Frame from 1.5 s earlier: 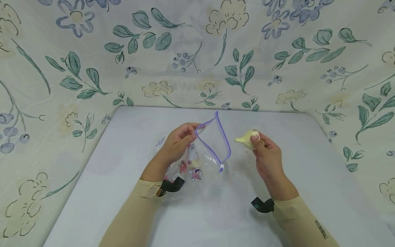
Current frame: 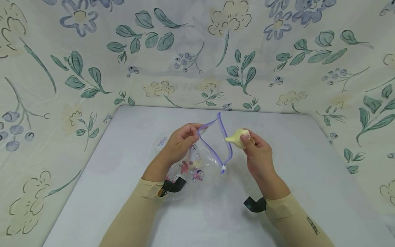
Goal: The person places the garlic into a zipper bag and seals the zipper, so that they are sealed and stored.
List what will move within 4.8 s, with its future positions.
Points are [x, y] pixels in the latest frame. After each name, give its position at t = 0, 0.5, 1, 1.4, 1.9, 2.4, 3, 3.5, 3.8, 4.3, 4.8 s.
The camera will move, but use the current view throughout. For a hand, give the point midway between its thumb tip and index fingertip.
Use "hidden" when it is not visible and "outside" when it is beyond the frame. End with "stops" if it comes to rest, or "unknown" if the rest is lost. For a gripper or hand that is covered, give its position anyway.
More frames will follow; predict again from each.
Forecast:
garlic bulb: [239, 139] [237, 138] [236, 138] [235, 138] [233, 139] [231, 139] [229, 140] [209, 158] [206, 158] [205, 159] [203, 161]
right hand: [232, 132] [230, 132] [229, 132] [228, 132] [226, 132] [225, 134] [223, 134] [223, 134] [227, 132] [256, 129] [270, 133]

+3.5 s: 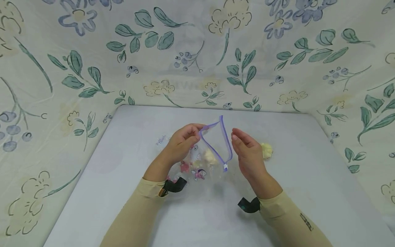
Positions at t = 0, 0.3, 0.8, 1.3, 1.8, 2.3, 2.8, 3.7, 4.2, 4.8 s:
garlic bulb: [210, 158] [207, 158] [205, 159] [204, 161] [202, 162] hidden hidden hidden hidden hidden
right hand: [223, 133] [227, 131] [257, 128] [271, 133] [266, 136] [262, 138] [258, 141] [254, 144] stops

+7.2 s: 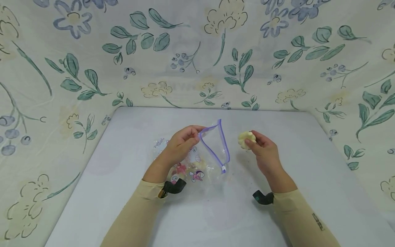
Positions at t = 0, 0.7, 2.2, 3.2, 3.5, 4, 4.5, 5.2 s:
garlic bulb: [247, 140] [242, 141] [232, 139] [229, 140] [228, 140] [227, 141] [225, 142] [207, 163]
right hand: [237, 136] [233, 136] [222, 135] [219, 136] [219, 137] [218, 137] [217, 137] [228, 131]

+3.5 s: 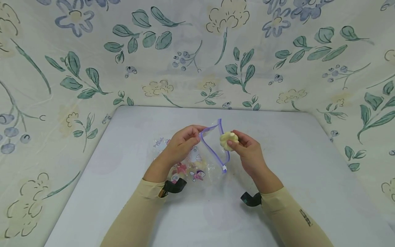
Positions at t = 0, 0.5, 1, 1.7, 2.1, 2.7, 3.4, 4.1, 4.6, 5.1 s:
clear zipper bag with purple seal: [199, 158] [199, 158] [198, 157] [197, 158] [208, 157] [212, 157] [203, 161] [219, 144] [212, 146] [209, 147]
garlic bulb: [229, 141] [228, 141] [225, 142] [208, 163] [213, 170] [209, 181] [214, 185] hidden hidden hidden
left hand: [189, 139] [188, 139] [188, 139] [187, 139] [185, 138] [178, 128] [182, 126] [167, 119] [169, 116] [168, 116]
right hand: [220, 137] [219, 137] [218, 137] [229, 131] [235, 118] [212, 110] [230, 112] [260, 116] [177, 86] [160, 117]

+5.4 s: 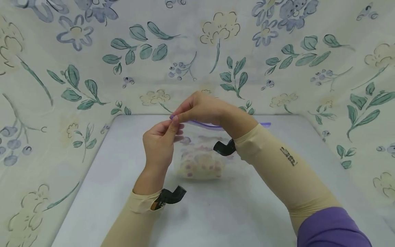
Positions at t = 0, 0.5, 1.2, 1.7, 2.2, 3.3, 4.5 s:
clear zipper bag with purple seal: [209, 151] [208, 150] [198, 148] [196, 148] [196, 143] [189, 141] [194, 157]
left hand: [170, 121] [168, 120] [148, 115] [144, 114] [144, 114] [135, 113] [216, 161]
right hand: [164, 122] [166, 121] [182, 122] [192, 121] [200, 119] [217, 114] [219, 106]

